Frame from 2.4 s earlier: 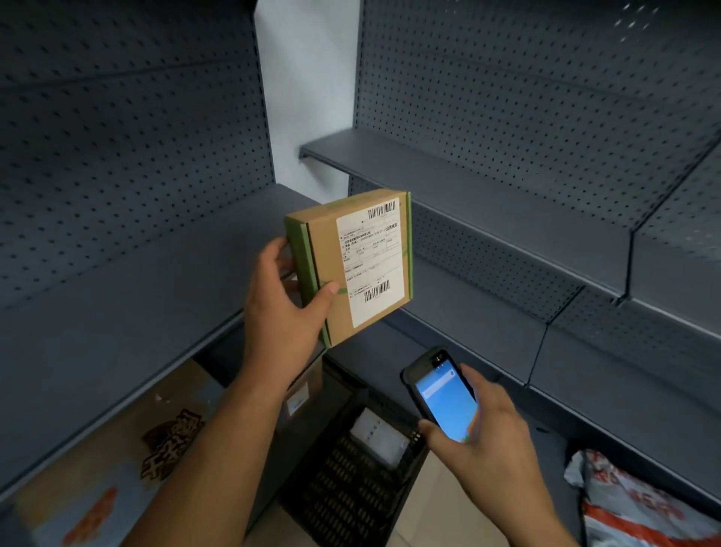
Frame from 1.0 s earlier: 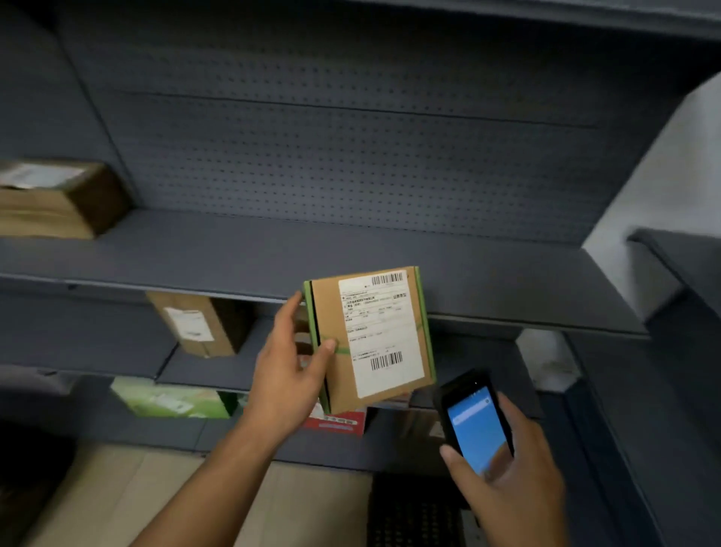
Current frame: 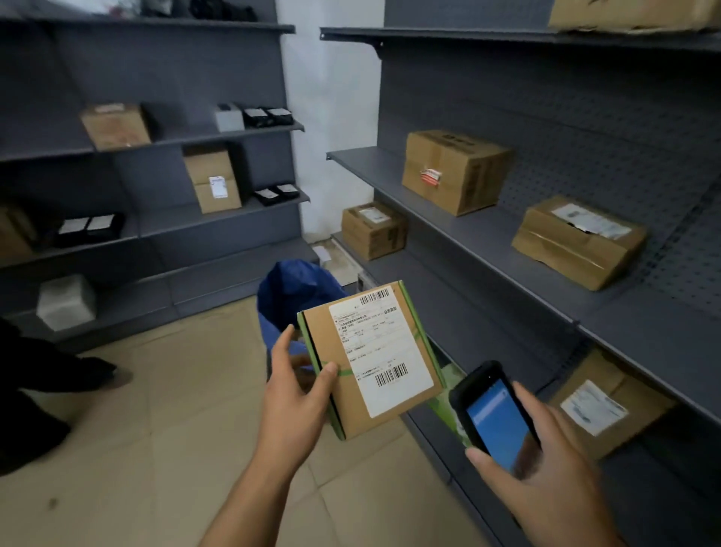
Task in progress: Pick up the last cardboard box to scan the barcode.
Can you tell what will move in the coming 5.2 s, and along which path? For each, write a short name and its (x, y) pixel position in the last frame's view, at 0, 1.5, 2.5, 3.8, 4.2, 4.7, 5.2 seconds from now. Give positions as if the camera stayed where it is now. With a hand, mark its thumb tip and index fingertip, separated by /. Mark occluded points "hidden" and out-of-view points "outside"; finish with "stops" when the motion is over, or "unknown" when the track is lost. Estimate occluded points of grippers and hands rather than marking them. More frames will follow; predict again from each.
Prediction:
black handheld barcode scanner: (499, 425) (329, 239) (314, 224) (340, 254) (332, 211) (317, 220) (315, 329)
brown cardboard box with green edges: (371, 359) (259, 235) (272, 235) (286, 327) (286, 327) hidden hidden
left hand: (330, 364)/(292, 322) (238, 241)/(211, 224) (252, 235)/(242, 223) (296, 275)/(303, 271) (299, 203)/(304, 203) (305, 200)/(320, 200) (354, 282)/(369, 278)
right hand: (467, 458)/(512, 382) (316, 252)/(333, 225) (302, 229)/(322, 216) (327, 254)/(351, 250) (317, 214)/(345, 204) (302, 221)/(334, 215) (303, 318)/(338, 334)

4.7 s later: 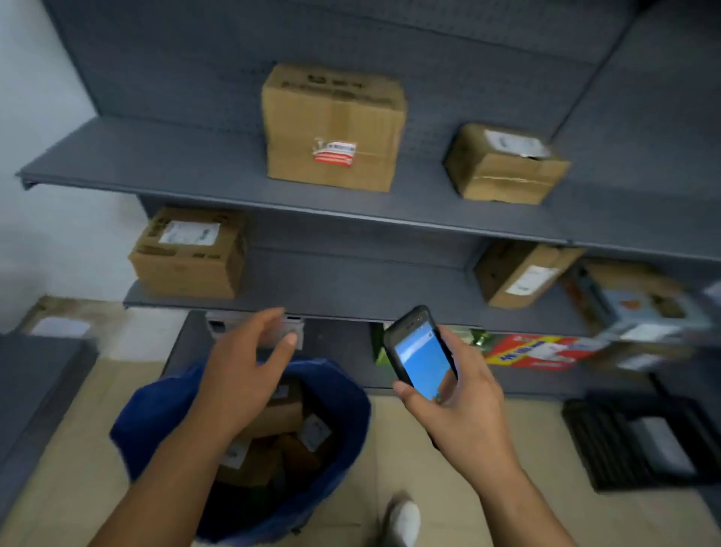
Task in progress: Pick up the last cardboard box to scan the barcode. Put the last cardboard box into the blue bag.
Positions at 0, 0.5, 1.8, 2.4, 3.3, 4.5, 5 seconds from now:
black handheld barcode scanner: (424, 361) outside outside outside outside hidden hidden
left hand: (293, 335)/(286, 307) (564, 391)/(572, 369) outside outside outside unknown
right hand: (398, 387)/(433, 327) outside outside outside outside unknown

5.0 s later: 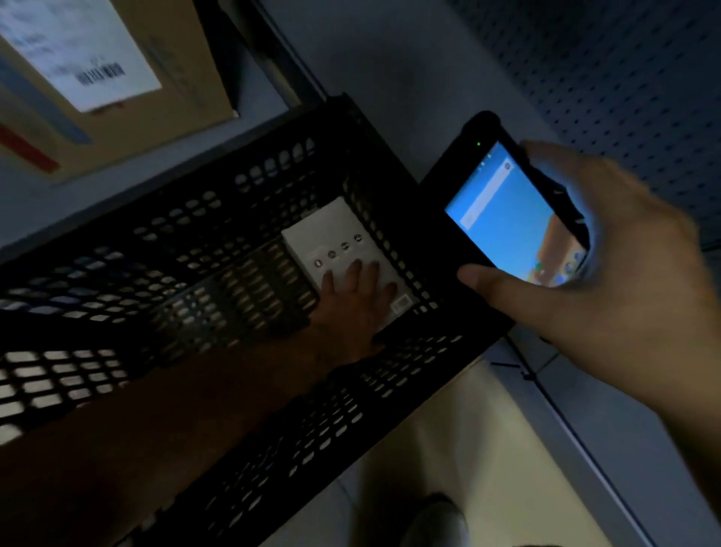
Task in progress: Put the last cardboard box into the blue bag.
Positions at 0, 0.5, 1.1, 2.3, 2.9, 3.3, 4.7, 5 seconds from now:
light grey product box with shipping label: (346, 262) (338, 244) (325, 215) hidden hidden hidden hidden hidden

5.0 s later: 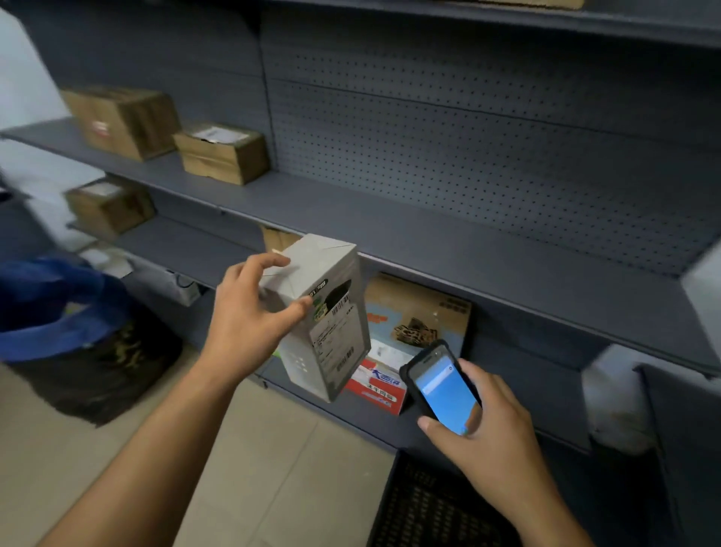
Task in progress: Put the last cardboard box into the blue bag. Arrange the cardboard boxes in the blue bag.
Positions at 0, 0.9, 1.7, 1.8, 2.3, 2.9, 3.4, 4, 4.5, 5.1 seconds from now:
black handheld barcode scanner: (444, 392) (26, 338) (8, 242) (12, 237) outside outside outside outside (37, 263) (14, 228)
light grey product box with shipping label: (319, 316) outside outside outside outside outside outside outside (46, 312) (31, 331)
left hand: (306, 298)/(287, 261) outside outside outside outside outside outside outside (22, 303)/(29, 301) outside
right hand: (423, 428)/(454, 363) outside/(44, 303) outside/(13, 223) outside/(16, 219) outside outside outside outside (19, 268)/(53, 258) outside/(32, 221)

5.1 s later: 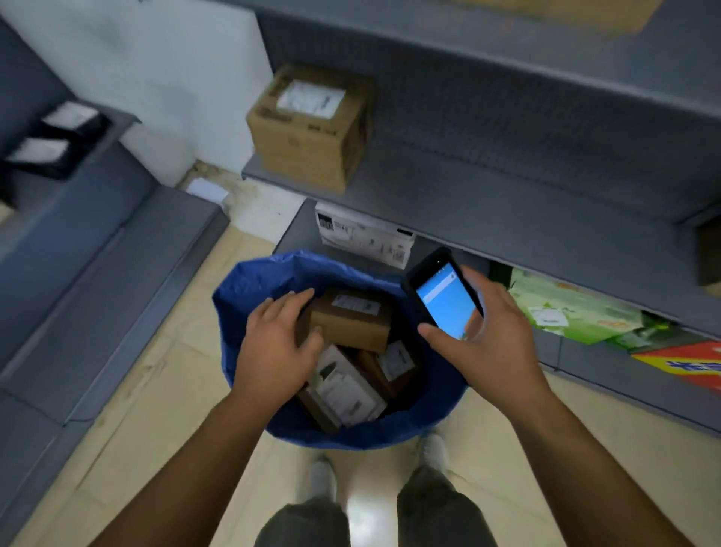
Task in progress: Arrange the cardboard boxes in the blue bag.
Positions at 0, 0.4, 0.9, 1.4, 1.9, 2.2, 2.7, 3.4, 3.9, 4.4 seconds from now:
black handheld barcode scanner: (446, 299) (621, 342) hidden hidden hidden hidden hidden hidden hidden hidden
left hand: (317, 328)/(309, 290) (333, 249)/(332, 160) outside unknown
right hand: (422, 328)/(459, 269) (553, 382)/(679, 273) unknown

